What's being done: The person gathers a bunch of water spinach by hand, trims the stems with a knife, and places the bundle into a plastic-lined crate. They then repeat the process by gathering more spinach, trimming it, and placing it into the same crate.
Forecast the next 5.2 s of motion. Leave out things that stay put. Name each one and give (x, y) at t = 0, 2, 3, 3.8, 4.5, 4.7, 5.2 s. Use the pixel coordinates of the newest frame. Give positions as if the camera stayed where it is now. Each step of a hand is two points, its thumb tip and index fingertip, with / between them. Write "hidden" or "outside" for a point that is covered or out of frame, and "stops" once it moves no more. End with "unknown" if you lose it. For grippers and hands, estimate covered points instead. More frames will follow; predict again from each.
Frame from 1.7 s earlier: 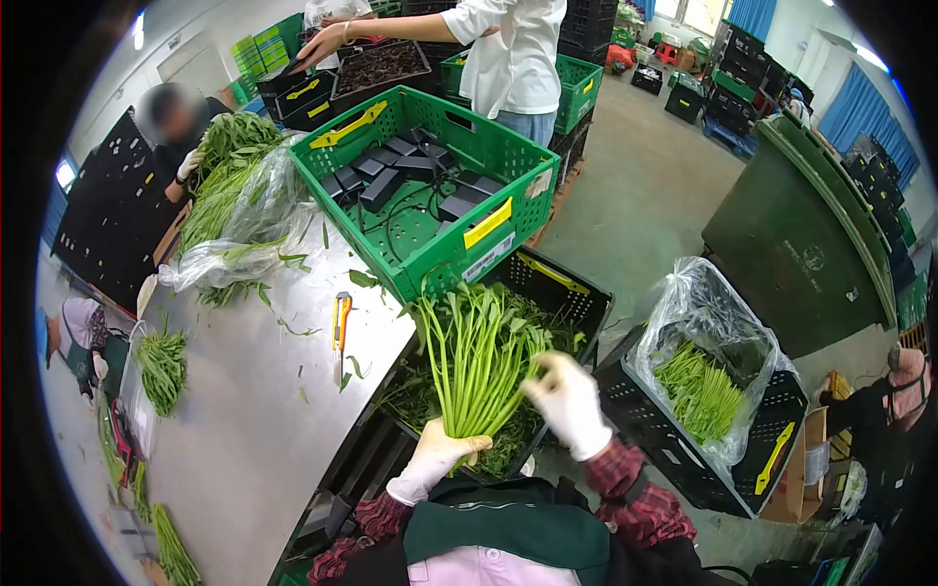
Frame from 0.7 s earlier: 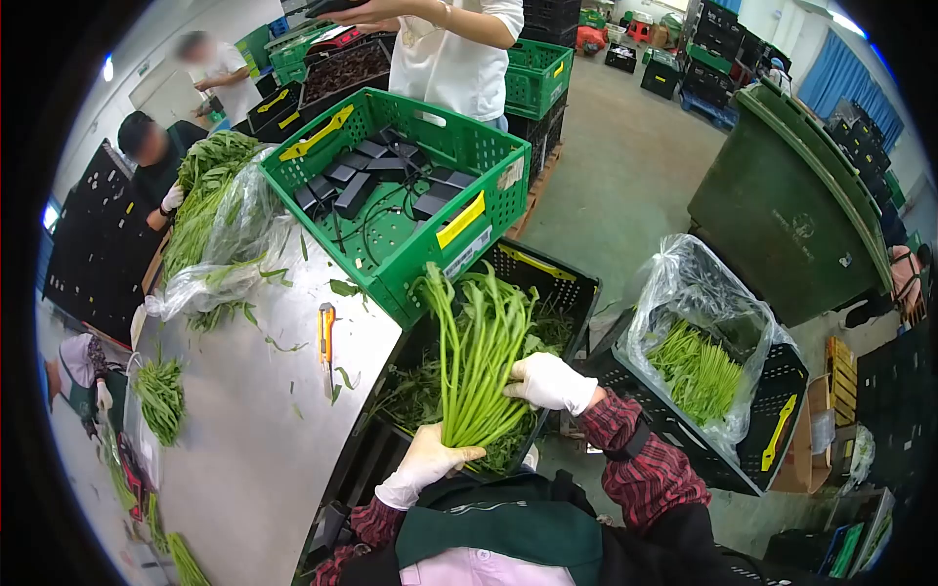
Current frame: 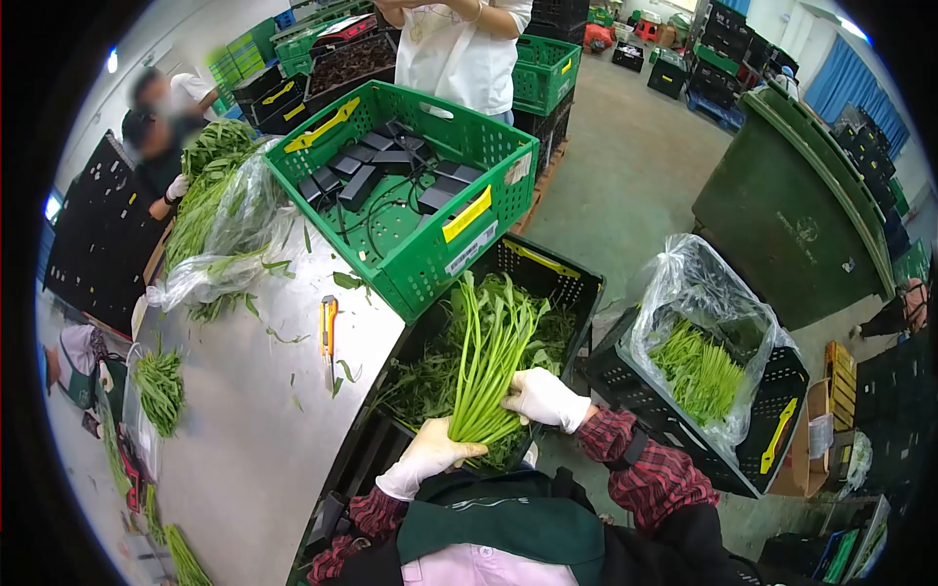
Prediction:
leafy water spinach bunch: (492, 363) (505, 336) (515, 321) (551, 346) (487, 389) (478, 391) (479, 464)
left hand: (485, 447)/(477, 440) (491, 421)/(491, 418) (542, 477)/(557, 457) (431, 362)/(442, 352) (396, 391)/(428, 369) (350, 358)/(391, 330) (481, 479)/(482, 415)
right hand: (502, 404)/(501, 397) (486, 397)/(475, 405) (522, 406)/(518, 401) (585, 444)/(575, 441) (575, 465)/(561, 431) (582, 456)/(567, 420) (541, 419)/(526, 413)

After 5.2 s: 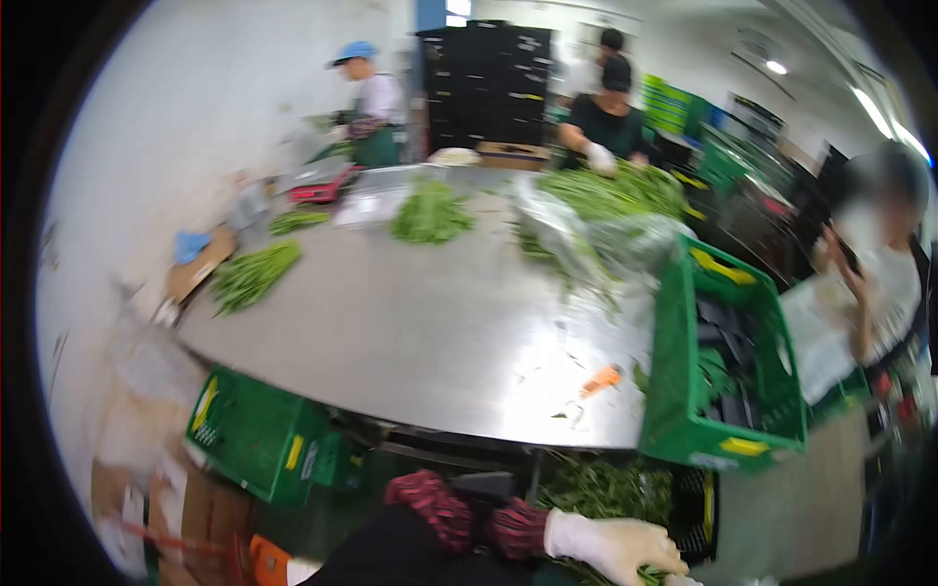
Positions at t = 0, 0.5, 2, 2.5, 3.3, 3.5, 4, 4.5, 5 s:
leafy water spinach bunch: (623, 576) (502, 500) (343, 194) (282, 226) (266, 196) (298, 223) stops
left hand: outside/(688, 561) (503, 512)/(558, 464) (283, 260)/(285, 240) (300, 234)/(316, 210) (289, 200)/(296, 189) (305, 233)/(310, 216) (360, 214)/(366, 210) (380, 306)/(391, 296) (449, 454)/(468, 447)
right hand: outside/(664, 580) (556, 503)/(549, 494) (359, 226)/(366, 229) (328, 223)/(323, 219) (376, 295)/(379, 292) (380, 306)/(382, 304) (383, 307)/(383, 304) (394, 313)/(398, 317) (477, 461)/(478, 469)

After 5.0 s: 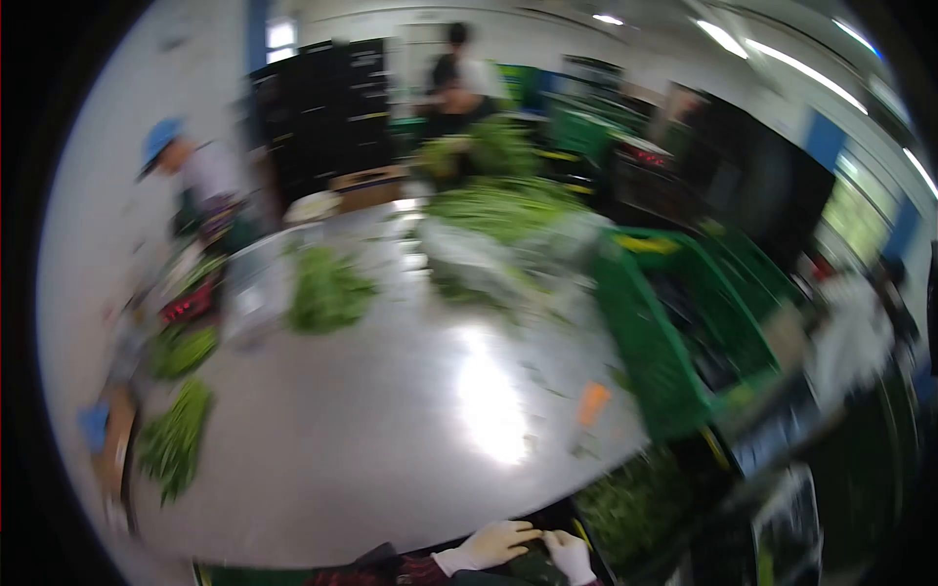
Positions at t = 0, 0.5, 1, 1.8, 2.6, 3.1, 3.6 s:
left hand: (526, 549)/(537, 533) (619, 581)/(634, 571) outside/(676, 581) (758, 568)/(753, 567) (760, 573)/(758, 560) (766, 580)/(761, 574) (772, 573)/(766, 572)
right hand: (544, 535)/(545, 539) (643, 577)/(643, 582) outside outside (754, 584)/(751, 581) stops

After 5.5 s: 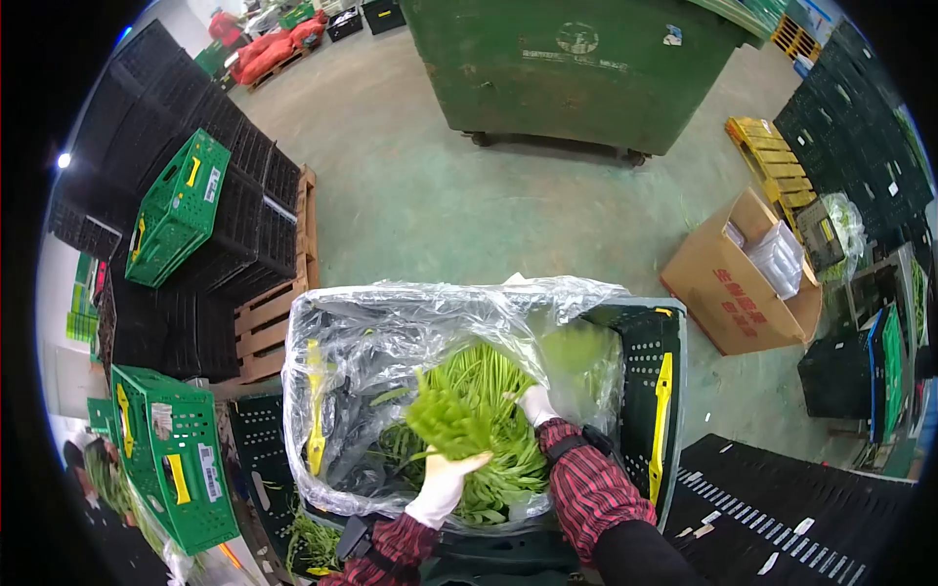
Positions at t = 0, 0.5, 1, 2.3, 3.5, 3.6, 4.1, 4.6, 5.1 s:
long-stemmed water spinach bunch: (462, 439) (442, 449) (405, 483) outside outside outside outside outside outside
left hand: (486, 454)/(477, 430) (448, 451)/(439, 432) (438, 511)/(427, 476) outside outside outside outside outside outside
right hand: (502, 390)/(517, 391) (482, 414)/(491, 411) (484, 407)/(494, 406) outside outside outside/(218, 571) outside (227, 556)/(219, 545) (249, 569)/(246, 563)

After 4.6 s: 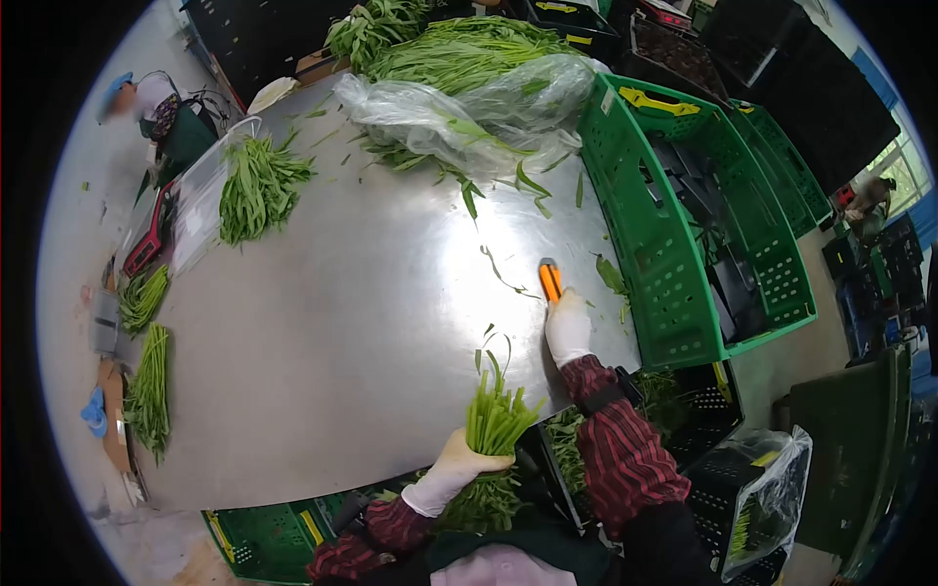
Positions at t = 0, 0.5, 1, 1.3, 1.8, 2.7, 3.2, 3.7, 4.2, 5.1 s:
long-stemmed water spinach bunch: (488, 451) (496, 469) (552, 472) (605, 457) (627, 456) (611, 479) (567, 487) (554, 483) (537, 486) (690, 492)
orange utility knife: (554, 293) (558, 346) (637, 452) (654, 471) (650, 489) (656, 476) (598, 386) (639, 472) (667, 434) (557, 279)
left hand: (514, 459)/(512, 436) (521, 480)/(516, 452) (574, 474)/(569, 456) (621, 465)/(618, 444) (648, 466)/(643, 443) (643, 486)/(656, 465) (598, 492)/(599, 464) (594, 478)/(609, 460) (589, 483)/(594, 464) (713, 465)/(704, 419)
right hand: (549, 302)/(564, 286) (547, 353)/(550, 342) (635, 457)/(640, 443) (654, 474)/(665, 472) (649, 488)/(651, 492) (659, 480)/(664, 480) (623, 407)/(631, 409) (651, 484)/(659, 483) (673, 437)/(674, 442) (698, 477)/(701, 460)

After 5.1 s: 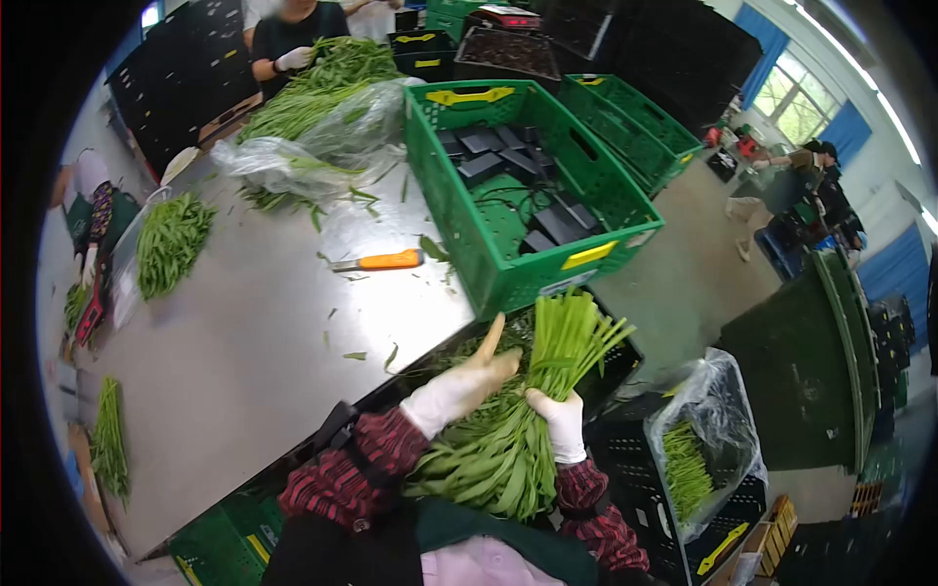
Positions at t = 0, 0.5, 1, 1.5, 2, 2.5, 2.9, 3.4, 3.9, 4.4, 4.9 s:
long-stemmed water spinach bunch: (528, 413) (536, 418) (534, 407) (530, 407) (542, 421) (549, 426) (559, 418) (574, 417) (592, 420) (598, 426) (580, 428)
left hand: (517, 368)/(512, 334) (543, 449)/(555, 442) (562, 444)/(572, 442) (478, 424)/(472, 405) (475, 397)/(470, 390) (482, 393)/(486, 386) (525, 430)/(531, 412) (543, 425)/(551, 405) (497, 393)/(502, 378) (466, 402)/(463, 397) (537, 394)/(542, 386)
right hand: (526, 394)/(530, 378) (578, 422)/(576, 427) (551, 451)/(563, 429) (574, 428)/(575, 424) (583, 431)/(581, 423) (590, 433)/(590, 427) (584, 435)/(597, 422) (590, 435)/(592, 421) (615, 439)/(604, 432) (617, 449)/(604, 430) (596, 455)/(586, 437)

